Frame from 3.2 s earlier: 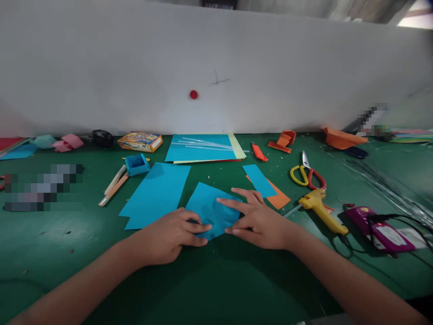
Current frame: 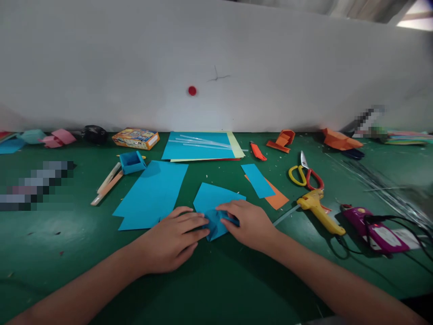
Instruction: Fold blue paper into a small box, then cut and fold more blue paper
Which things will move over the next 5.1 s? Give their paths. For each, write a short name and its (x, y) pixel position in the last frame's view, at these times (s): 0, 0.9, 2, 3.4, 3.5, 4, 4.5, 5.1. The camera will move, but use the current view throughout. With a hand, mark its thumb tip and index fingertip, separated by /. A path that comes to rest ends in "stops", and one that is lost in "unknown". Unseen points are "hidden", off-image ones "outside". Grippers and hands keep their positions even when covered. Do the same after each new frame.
folded blue paper square: (216, 209) (214, 208) (214, 208) (218, 209) (218, 209) (217, 209) (218, 210) (221, 217)
left hand: (195, 241)/(213, 234) (193, 245)/(215, 238) (193, 250)/(216, 240) (190, 248)/(219, 239) (190, 248)/(218, 239) (193, 259)/(217, 238) (193, 252)/(212, 240) (194, 240)/(210, 235)
right hand: (223, 220)/(215, 210) (218, 213)/(214, 210) (217, 215)/(215, 214) (243, 226)/(238, 230) (244, 225)/(239, 229) (245, 223)/(242, 228) (255, 205)/(257, 211) (252, 222)/(237, 216)

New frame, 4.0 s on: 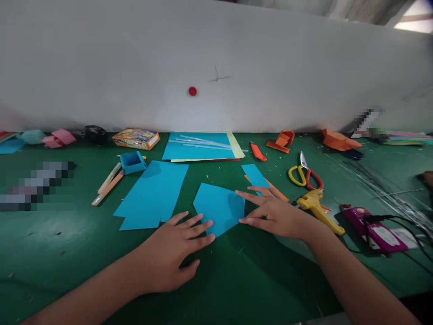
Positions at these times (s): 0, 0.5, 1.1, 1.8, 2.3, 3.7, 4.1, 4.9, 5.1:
folded blue paper square: (218, 209) (219, 210) (222, 217) (221, 219) stops
left hand: (194, 258)/(218, 238) (194, 251)/(213, 239) (195, 239)/(212, 234) (204, 257)/(217, 228) (202, 245)/(220, 230) (206, 279)/(229, 251) stops
right hand: (246, 222)/(243, 227) (256, 205)/(257, 210) (253, 222)/(238, 216) (237, 228)/(235, 232) (223, 219)/(221, 219) stops

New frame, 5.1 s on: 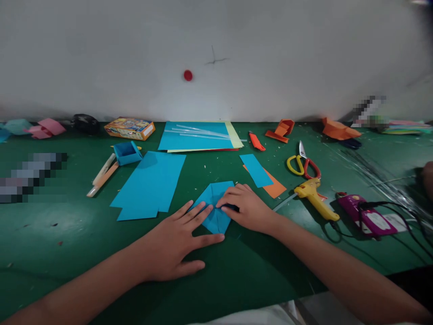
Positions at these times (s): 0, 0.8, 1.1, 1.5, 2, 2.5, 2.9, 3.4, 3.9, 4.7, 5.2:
left hand: (203, 265)/(224, 239) (203, 265)/(225, 239) (203, 267)/(225, 239) (203, 266)/(225, 239) (202, 267)/(225, 239) (202, 267)/(225, 239) (202, 266)/(226, 238) (201, 265)/(225, 235) (200, 264)/(226, 236) (202, 261)/(224, 235) (199, 240)/(206, 237)
right hand: (222, 207)/(217, 207) (223, 213)/(212, 207) (223, 212)/(214, 202) (225, 211)/(213, 202) (227, 211)/(212, 204) (226, 212)/(213, 203) (226, 211)/(214, 202) (227, 224)/(214, 215) (243, 211)/(237, 214) (249, 192)/(236, 183) (245, 199)/(230, 189)

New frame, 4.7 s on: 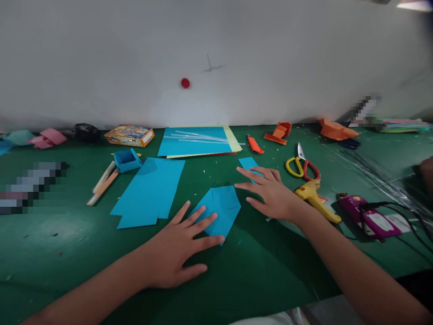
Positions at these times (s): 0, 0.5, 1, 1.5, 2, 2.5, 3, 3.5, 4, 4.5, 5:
folded blue paper square: (216, 211) (215, 216) (213, 215) (213, 204) (211, 204) (217, 213) (216, 221) (215, 222) (215, 226) (215, 226) (215, 219)
left hand: (204, 268)/(225, 241) (200, 247)/(207, 244) (200, 242)/(211, 231) (184, 215)/(194, 217) (192, 226)/(204, 218) (196, 238)/(211, 225) (199, 249)/(209, 230) (211, 263)/(217, 238) (217, 262)/(214, 257) (220, 264)/(216, 263) (207, 223)/(207, 228)
right hand: (249, 196)/(236, 188) (245, 203)/(230, 193) (249, 207)/(231, 203) (241, 213)/(231, 208) (234, 217)/(234, 219) (230, 242)/(222, 236) (233, 228)/(221, 221) (232, 229)/(222, 227) (230, 216)/(216, 209) (226, 216)/(216, 207) (226, 219)/(216, 208)

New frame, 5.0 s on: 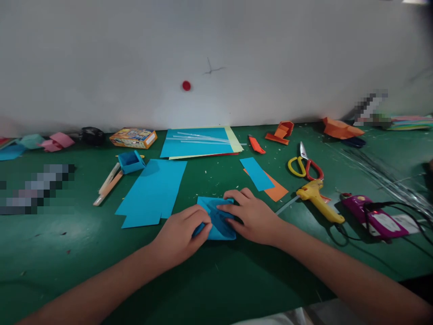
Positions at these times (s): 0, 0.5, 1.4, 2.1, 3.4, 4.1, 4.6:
folded blue paper square: (216, 218) (215, 219) (213, 219) (214, 218) (214, 218) (211, 211) (216, 207)
left hand: (209, 222)/(209, 227) (210, 221)/(207, 227) (203, 246)/(217, 238) (200, 251)/(215, 235) (192, 235)/(199, 234) (200, 226)/(205, 227) (204, 212)/(217, 200)
right hand: (228, 219)/(218, 208) (223, 224)/(211, 203) (218, 229)/(209, 206) (217, 238)/(210, 210) (220, 237)/(210, 210) (234, 219)/(216, 218) (238, 204)/(221, 197)

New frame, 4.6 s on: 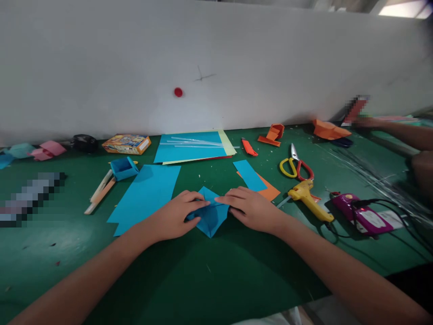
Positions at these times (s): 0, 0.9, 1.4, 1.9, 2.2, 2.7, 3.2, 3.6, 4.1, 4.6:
folded blue paper square: (210, 211) (209, 218) (209, 217) (210, 218) (211, 218) (211, 218) (210, 218) (211, 218) (207, 223) (205, 223)
left hand: (198, 217)/(211, 204) (202, 230)/(212, 214) (201, 230)/(212, 217) (202, 229)/(213, 221) (202, 227)/(214, 220) (201, 227)/(214, 220) (201, 227)/(215, 220) (202, 227)/(214, 219) (200, 228)/(209, 226) (199, 226)/(207, 226)
right hand: (232, 207)/(215, 201) (230, 233)/(216, 224) (228, 261)/(212, 223) (233, 260)/(213, 227) (233, 269)/(216, 233) (236, 251)/(219, 237) (241, 212)/(230, 209) (239, 215)/(228, 208) (223, 269)/(214, 248) (218, 230)/(211, 228)

